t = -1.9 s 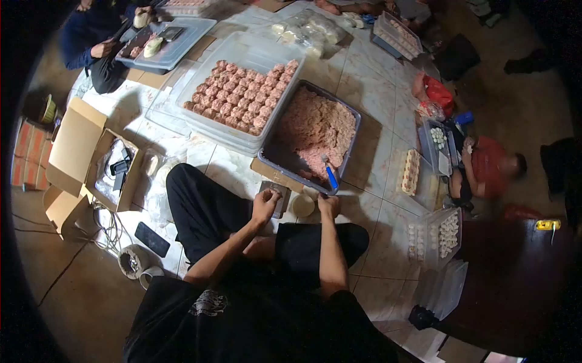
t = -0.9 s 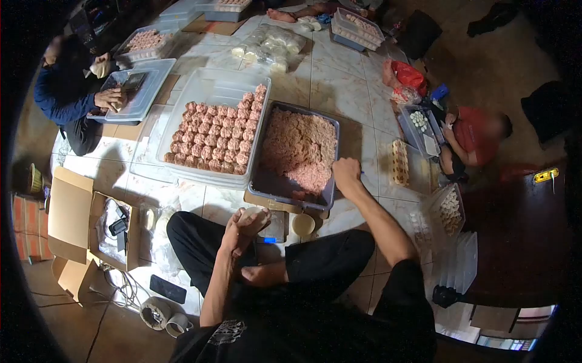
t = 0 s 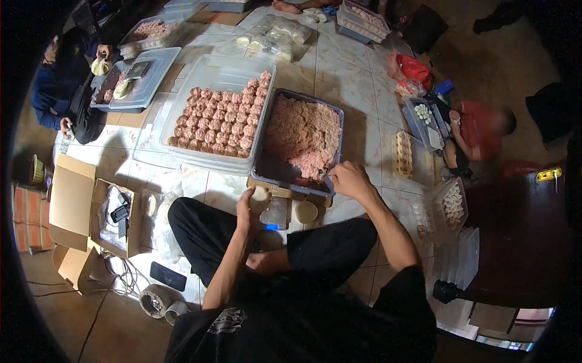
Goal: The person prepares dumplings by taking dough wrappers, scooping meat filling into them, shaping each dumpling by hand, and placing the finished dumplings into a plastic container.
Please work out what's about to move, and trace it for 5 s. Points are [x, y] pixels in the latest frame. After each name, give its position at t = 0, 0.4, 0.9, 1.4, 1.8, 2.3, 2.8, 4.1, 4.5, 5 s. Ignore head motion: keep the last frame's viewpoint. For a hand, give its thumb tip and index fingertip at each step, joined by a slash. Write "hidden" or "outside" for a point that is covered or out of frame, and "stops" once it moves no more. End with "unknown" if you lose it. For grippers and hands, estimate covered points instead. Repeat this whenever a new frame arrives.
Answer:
blue-handled metal fork: [329, 176] [310, 201] [293, 202] [286, 204] [292, 190] [303, 214] [307, 224] [325, 210] [328, 200] [320, 158]
dumpling wrapper with meat filling: [259, 198] [281, 191] [274, 194] [257, 198] [281, 201] [281, 203] [280, 209] [268, 198] [269, 193] [263, 187]
left hand: [250, 188]/[258, 186] [291, 185]/[291, 185] [246, 177]/[282, 182] [226, 187]/[261, 184] [258, 187]/[277, 184] [288, 209]/[282, 196] [301, 214]/[285, 204] [292, 208]/[276, 195] [280, 195]/[269, 193] [281, 193]/[269, 188]
right hand: [334, 178]/[335, 179] [312, 202]/[317, 206] [292, 208]/[298, 214] [290, 206]/[298, 212] [284, 200]/[293, 196] [300, 213]/[296, 209] [304, 221]/[300, 215] [326, 216]/[329, 222] [327, 199]/[331, 205] [324, 157]/[323, 164]

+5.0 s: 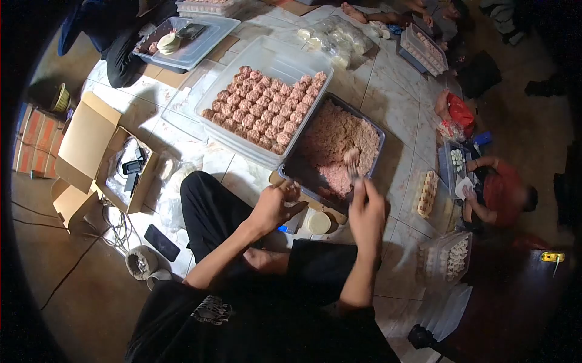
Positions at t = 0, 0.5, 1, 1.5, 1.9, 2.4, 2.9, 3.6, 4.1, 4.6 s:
blue-handled metal fork: [356, 180] [307, 219] [315, 227] [313, 234] [337, 186] [347, 199] [347, 199] [351, 185] [339, 195] [337, 194]
dumpling wrapper with meat filling: [289, 191] [295, 204] [300, 215] [301, 220] [250, 205] [296, 210] [288, 217] stops
dumpling wrapper with meat filling: hidden hidden hidden hidden hidden hidden [318, 221] [298, 221] [309, 201] [303, 206]
left hand: [305, 202]/[295, 193] [305, 213]/[301, 207] [312, 225]/[311, 212] [316, 232]/[307, 222] [277, 199]/[262, 207] [303, 219]/[301, 208] [295, 224]/[286, 206] [300, 211]/[308, 212] [311, 196]/[317, 195] [304, 201]/[311, 201]
right hand: [361, 182]/[357, 188] [315, 221]/[320, 225] [321, 233]/[322, 237] [316, 238]/[321, 242] [339, 188]/[339, 186] [312, 227]/[319, 226] [322, 226]/[321, 227] [353, 189]/[354, 187] [346, 199]/[346, 197] [346, 200]/[344, 197]

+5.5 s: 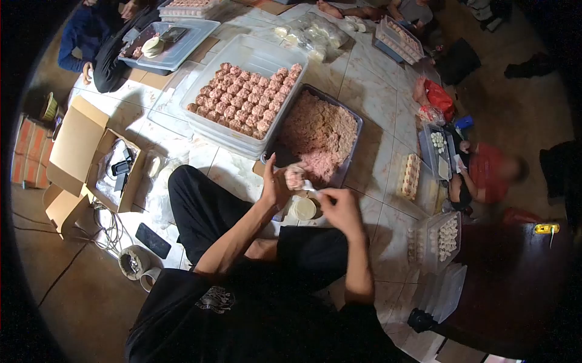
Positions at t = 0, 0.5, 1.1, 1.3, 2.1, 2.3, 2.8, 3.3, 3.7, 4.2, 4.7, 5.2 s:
blue-handled metal fork: [316, 191] [309, 189] [334, 163] [315, 170] [290, 197] [300, 185] [335, 166] [310, 184] [325, 205] [311, 221] [319, 215] [319, 216]
dumpling wrapper with meat filling: [293, 178] [285, 174] [258, 181] [256, 172] [266, 183] [279, 187] [280, 172] [266, 184] [275, 191] [287, 203] [283, 189] [279, 187]
left hand: [273, 154]/[304, 164] [292, 172]/[292, 175] [247, 164]/[262, 166] [242, 157]/[263, 158] [253, 163]/[277, 172] [268, 173]/[286, 186] [293, 177]/[293, 173] [278, 188]/[276, 180] [284, 203]/[281, 187] [293, 212]/[287, 192] [307, 213]/[289, 183] [308, 209]/[293, 198]
right hand: [320, 195]/[321, 193] [316, 191]/[316, 192] [333, 172]/[336, 171] [321, 175]/[322, 177] [294, 201]/[301, 203] [293, 189]/[301, 192] [336, 169]/[337, 173] [311, 184]/[319, 187] [323, 204]/[332, 205] [301, 218]/[299, 215] [325, 224]/[324, 215] [324, 222]/[325, 218]

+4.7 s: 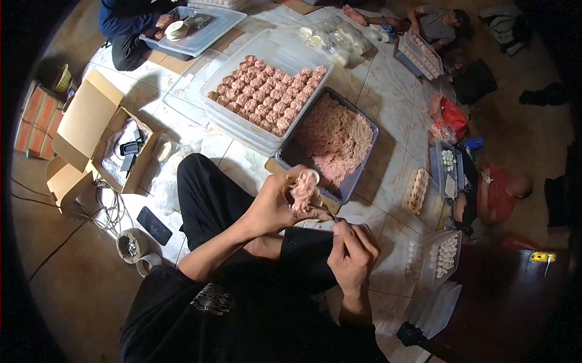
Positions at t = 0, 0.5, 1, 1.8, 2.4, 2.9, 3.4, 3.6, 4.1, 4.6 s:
blue-handled metal fork: [335, 220] [335, 221] [338, 226] [329, 214] [346, 186] [319, 206] [320, 210] [346, 204] [323, 190] [316, 197]
dumpling wrapper with meat filling: [305, 190] [299, 187] [297, 181] [314, 193] [285, 171] [302, 192] [303, 191] [292, 181] [285, 179] [298, 187]
left hand: [326, 216]/[312, 184] [325, 213]/[311, 200] [319, 207]/[306, 193] [316, 197]/[314, 186] [306, 185]/[295, 177] [296, 197]/[301, 186] [304, 202]/[308, 189] [303, 191]/[290, 184] [297, 191]/[296, 178] [310, 198]/[302, 187]
right hand: [340, 230]/[340, 221] [339, 227]/[340, 223] [340, 232]/[340, 220] [333, 217]/[335, 225] [350, 182]/[352, 190] [323, 207]/[331, 214] [325, 213]/[331, 220] [351, 208]/[348, 217] [330, 193]/[331, 203] [330, 197]/[329, 200]

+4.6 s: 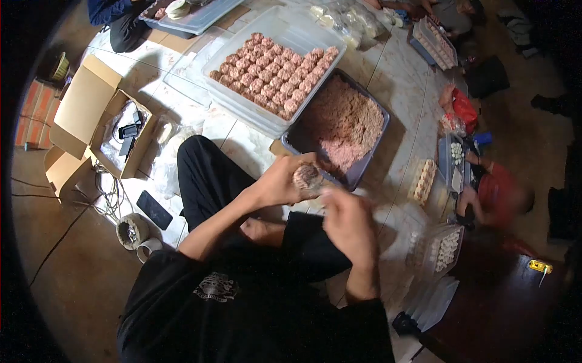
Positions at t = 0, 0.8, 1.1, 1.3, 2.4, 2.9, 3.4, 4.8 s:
blue-handled metal fork: [325, 191] [346, 172] [346, 172] [346, 172] [337, 163] [327, 205] [319, 193] [343, 173]
dumpling wrapper with meat filling: hidden [284, 185] [334, 194] [321, 187] [278, 176] [299, 188] [291, 181] hidden
dumpling wrapper with meat filling: [306, 177] [248, 167] [288, 184] hidden hidden hidden hidden hidden
left hand: [318, 190]/[309, 177] [270, 165]/[258, 170] [286, 193]/[292, 172] [304, 204]/[304, 173] [295, 181]/[284, 175] [308, 197]/[301, 189] [305, 191]/[303, 177] [289, 177]/[282, 164]
right hand: [340, 192]/[339, 194] [279, 193]/[280, 180] [329, 195]/[335, 186] [311, 189]/[319, 181] [343, 163]/[343, 164] [327, 206]/[331, 203] [328, 197]/[326, 196] [304, 41]/[317, 45]

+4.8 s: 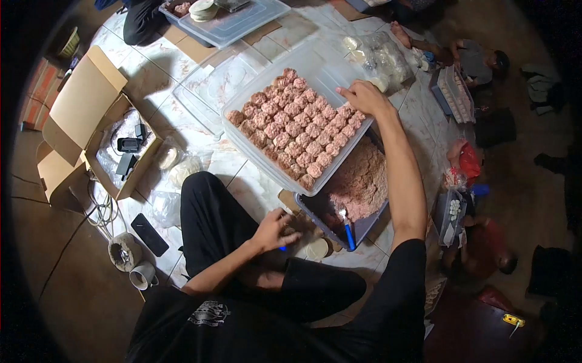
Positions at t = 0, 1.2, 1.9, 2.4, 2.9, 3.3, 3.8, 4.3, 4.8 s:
blue-handled metal fork: [347, 231] [347, 231] [347, 231] [347, 231] [346, 220] [357, 223] [352, 230] [336, 248] [316, 261]
dumpling wrapper with meat filling: hidden hidden hidden [312, 249] [299, 247] [308, 223] [294, 210] [319, 223] [300, 229]
left hand: [297, 236]/[291, 220] [262, 194]/[264, 197] [283, 218]/[283, 224] [303, 243]/[306, 246] [303, 237]/[308, 241] [315, 218]/[320, 220] [285, 195]/[300, 198] [302, 199]/[330, 216] [291, 208]/[315, 215]
right hand: [340, 91]/[352, 97] [327, 92]/[334, 91] [311, 252]/[315, 253] [316, 254]/[317, 253] [345, 222]/[349, 221] [362, 228]/[362, 226] [356, 235]/[354, 229] [337, 259]/[338, 251] [324, 267]/[315, 265]

